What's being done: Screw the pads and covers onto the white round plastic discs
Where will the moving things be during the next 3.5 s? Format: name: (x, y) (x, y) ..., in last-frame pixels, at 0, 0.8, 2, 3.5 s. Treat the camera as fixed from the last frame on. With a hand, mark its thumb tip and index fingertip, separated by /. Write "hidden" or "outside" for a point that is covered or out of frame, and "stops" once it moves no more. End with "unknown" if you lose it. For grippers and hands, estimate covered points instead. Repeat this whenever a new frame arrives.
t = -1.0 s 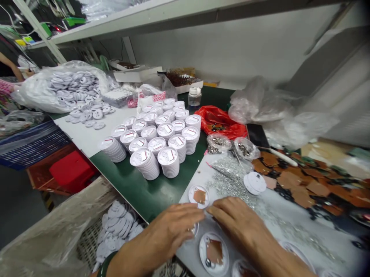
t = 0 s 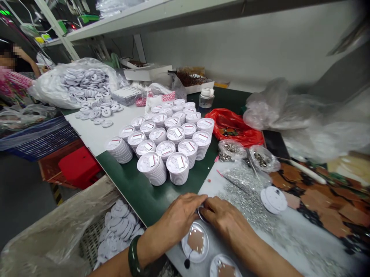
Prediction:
left hand: (195, 213)/(212, 199) (177, 227)/(199, 200) (183, 259)/(193, 222) (186, 258)/(198, 225)
right hand: (206, 210)/(202, 217) (211, 230)/(198, 218) (186, 253)/(187, 255) (190, 259)/(186, 255)

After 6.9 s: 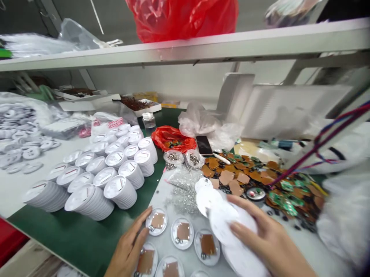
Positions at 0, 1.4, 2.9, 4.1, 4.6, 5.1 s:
white perforated round cover: hidden (160, 234) (156, 225) (159, 226) (154, 225) (154, 225)
white perforated round cover: hidden (184, 191) (184, 191) (187, 191) (170, 214) (186, 235)
bunch of white round covers: (236, 235) (207, 198) stops
white disc with brown circuit board: (157, 222) (157, 222) (150, 226) hidden hidden hidden
left hand: (145, 227)/(150, 210) (147, 225)/(151, 227) (147, 220)/(153, 211) (149, 220)/(152, 215) (164, 216)/(173, 212) (173, 238)/(173, 204)
right hand: (223, 209)/(221, 192) (161, 242)/(154, 227) (162, 224)/(146, 208) (188, 191)/(185, 180) (177, 223)/(176, 203) (190, 247)/(184, 229)

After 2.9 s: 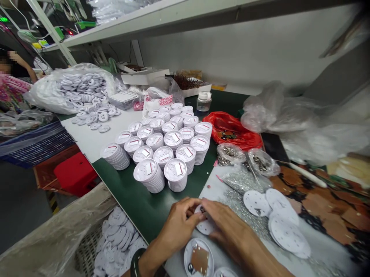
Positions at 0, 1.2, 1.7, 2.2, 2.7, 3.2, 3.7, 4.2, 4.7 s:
white perforated round cover: (256, 203) (256, 202) (252, 233) (265, 266) (246, 249) (251, 249) (250, 243) (256, 251) (251, 248)
white disc with brown circuit board: (242, 249) (242, 249) (242, 249) (242, 249) (244, 252) (245, 255) (246, 255) (248, 258) hidden
left hand: (203, 216)/(208, 207) (205, 216)/(204, 209) (244, 233)/(241, 223) (244, 258)/(239, 212) (224, 249)/(244, 218) (242, 240)/(247, 228) (242, 232)/(242, 244) (245, 238)/(247, 235) (237, 242)/(247, 227)
right hand: (216, 225)/(204, 203) (254, 202)/(251, 186) (257, 247)/(260, 221) outside/(258, 254) (242, 257)/(238, 237) (253, 252)/(244, 223) (254, 242)/(239, 239) (249, 254)/(240, 246) (290, 239)/(290, 216)

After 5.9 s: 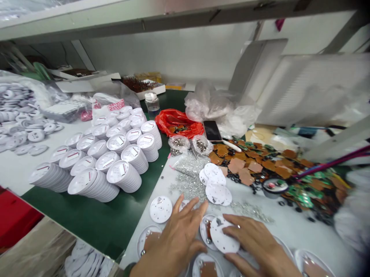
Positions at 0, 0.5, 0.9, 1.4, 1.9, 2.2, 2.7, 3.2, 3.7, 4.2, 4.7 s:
white perforated round cover: (224, 234) (213, 231) (214, 228) (213, 226) (210, 221) (209, 224) (213, 227) (210, 227) (213, 228) hidden hidden
white perforated round cover: hidden hidden hidden (217, 193) (217, 193) (217, 193) (217, 193) (217, 193) (220, 199) (242, 235) (250, 241)
left hand: (204, 243)/(211, 203) (203, 235)/(211, 200) (209, 237)/(211, 200) (213, 224)/(216, 228) (207, 216)/(209, 224) (206, 217)/(207, 220) (205, 214)/(206, 212) (205, 226)/(207, 214) (206, 213)/(207, 192) (233, 218)/(227, 223) (225, 246)/(239, 213)
right hand: (230, 248)/(226, 231) (222, 241)/(212, 238) (218, 239)/(208, 218) (218, 228)/(215, 232) (216, 225)/(211, 225) (214, 226)/(211, 228) (213, 236)/(207, 215) (219, 219)/(210, 204) (222, 209)/(219, 187) (243, 250)/(244, 238) (260, 255)/(252, 239)

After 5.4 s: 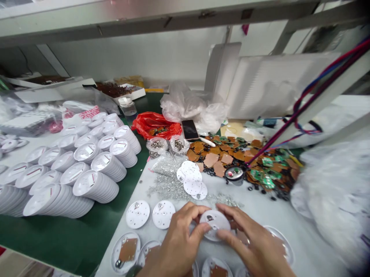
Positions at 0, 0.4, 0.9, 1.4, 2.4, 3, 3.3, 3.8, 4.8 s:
white perforated round cover: (214, 223) (215, 227) (214, 236) (211, 231) stops
white perforated round cover: (194, 187) (194, 187) (193, 184) (209, 220) (243, 235) (249, 231) (246, 231) hidden hidden
white disc with brown circuit board: (242, 232) (242, 232) hidden hidden hidden (250, 240) (247, 240) hidden hidden
left hand: (208, 221)/(214, 215) (209, 218)/(209, 226) (208, 227)/(209, 219) (205, 216)/(203, 214) (228, 243)/(232, 210) (245, 232)/(249, 230) (241, 223)/(241, 231) (242, 231)/(243, 228) (260, 255)/(271, 221)
right hand: (219, 227)/(213, 210) (216, 232)/(210, 218) (195, 192)/(193, 177) (217, 234)/(207, 214) unknown

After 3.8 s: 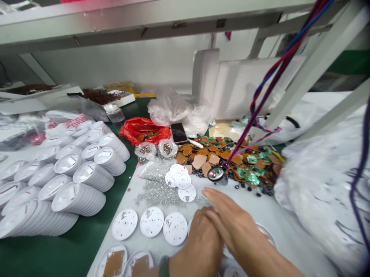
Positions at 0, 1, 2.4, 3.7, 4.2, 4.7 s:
white perforated round cover: hidden hidden (184, 173) (169, 174) (108, 249) hidden
white disc with brown circuit board: (264, 237) (264, 237) (265, 251) hidden hidden hidden
left hand: (229, 231)/(230, 228) (245, 254)/(254, 218) (264, 236)/(258, 243) unknown
right hand: (212, 208)/(203, 193) (267, 252)/(260, 233) (269, 236)/(265, 242) (171, 171)/(174, 170) (152, 241)/(122, 238) unknown

